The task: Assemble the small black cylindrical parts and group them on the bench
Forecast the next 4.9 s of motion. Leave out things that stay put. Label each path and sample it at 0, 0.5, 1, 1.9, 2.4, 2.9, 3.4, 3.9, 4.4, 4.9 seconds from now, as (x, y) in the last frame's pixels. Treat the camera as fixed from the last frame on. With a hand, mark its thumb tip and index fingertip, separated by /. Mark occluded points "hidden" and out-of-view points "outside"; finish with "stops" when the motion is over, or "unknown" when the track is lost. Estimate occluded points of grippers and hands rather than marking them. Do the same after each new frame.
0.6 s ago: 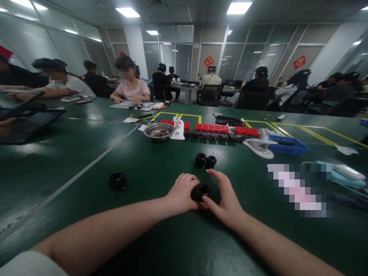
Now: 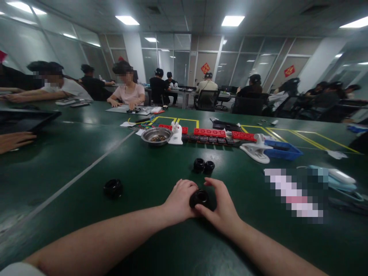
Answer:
right hand: (200, 202)/(204, 180) (201, 199)/(205, 182) (197, 203)/(204, 187) (201, 207)/(201, 180) (202, 205)/(201, 182) (202, 206)/(200, 182) (200, 207)/(201, 179) (202, 204)/(201, 180) (205, 203)/(199, 189) (205, 204)/(199, 187)

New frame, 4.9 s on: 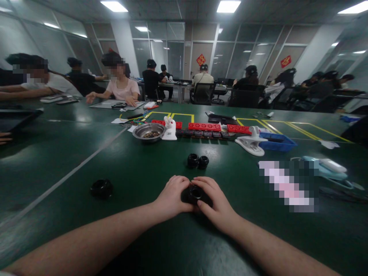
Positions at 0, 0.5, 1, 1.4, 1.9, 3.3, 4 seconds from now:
right hand: (198, 200)/(192, 184) (199, 199)/(194, 182) (198, 201)/(195, 178) (198, 203)/(193, 180) (199, 204)/(191, 181) (202, 198)/(195, 179) (198, 195)/(199, 180)

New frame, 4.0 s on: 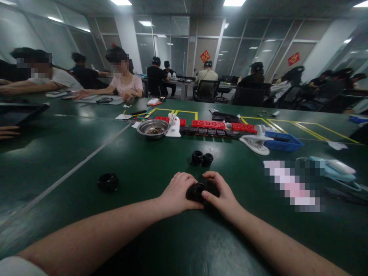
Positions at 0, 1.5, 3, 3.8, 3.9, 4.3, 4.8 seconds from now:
left hand: (203, 209)/(198, 189) (199, 202)/(197, 187) (201, 206)/(197, 188) stops
right hand: (203, 192)/(204, 177) (203, 194)/(199, 175) (202, 194)/(202, 174) (204, 197)/(197, 182) (204, 197)/(200, 176) (204, 197)/(196, 183) (205, 196)/(198, 183)

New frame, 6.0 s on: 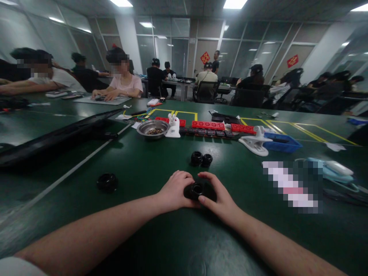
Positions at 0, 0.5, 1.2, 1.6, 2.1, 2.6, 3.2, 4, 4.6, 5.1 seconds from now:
black cylindrical part: (196, 191) (196, 191) (197, 191) (198, 191) (197, 191) (197, 191) (199, 191) (197, 190) (134, 197) (118, 191)
left hand: (200, 208)/(195, 189) (198, 204)/(195, 188) (198, 209)/(199, 189) (199, 206)/(198, 189) (199, 207)/(198, 190) (199, 208)/(198, 189) (201, 213)/(198, 186) (200, 206)/(198, 187) (142, 205)/(129, 207) (129, 198)/(108, 203)
right hand: (201, 197)/(201, 176) (197, 200)/(200, 176) (197, 198)/(200, 180) (198, 197)/(201, 176) (197, 197)/(200, 174) (199, 196)/(200, 175) (199, 196)/(196, 184) (200, 193)/(196, 178) (200, 190)/(200, 173) (201, 190)/(201, 172)

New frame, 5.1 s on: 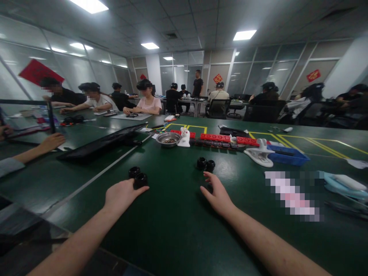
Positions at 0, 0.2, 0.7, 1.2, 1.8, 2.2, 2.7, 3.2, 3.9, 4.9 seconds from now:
black cylindrical part: (202, 164) (202, 164) (202, 164) (200, 162) (198, 190) (200, 188) stops
left hand: (148, 186)/(134, 190) (148, 186)/(133, 187) (144, 184)/(136, 194) (151, 204)/(136, 214) (199, 201)/(199, 188) (197, 197)/(201, 187) stops
right hand: (202, 187)/(203, 173) (203, 187)/(203, 173) (203, 188)/(202, 175) (197, 166)/(194, 156) (191, 198)/(195, 181) (200, 192)/(199, 170) (197, 192)/(199, 169) (199, 192)/(199, 171) (200, 187)/(201, 173) (198, 189)/(203, 171)

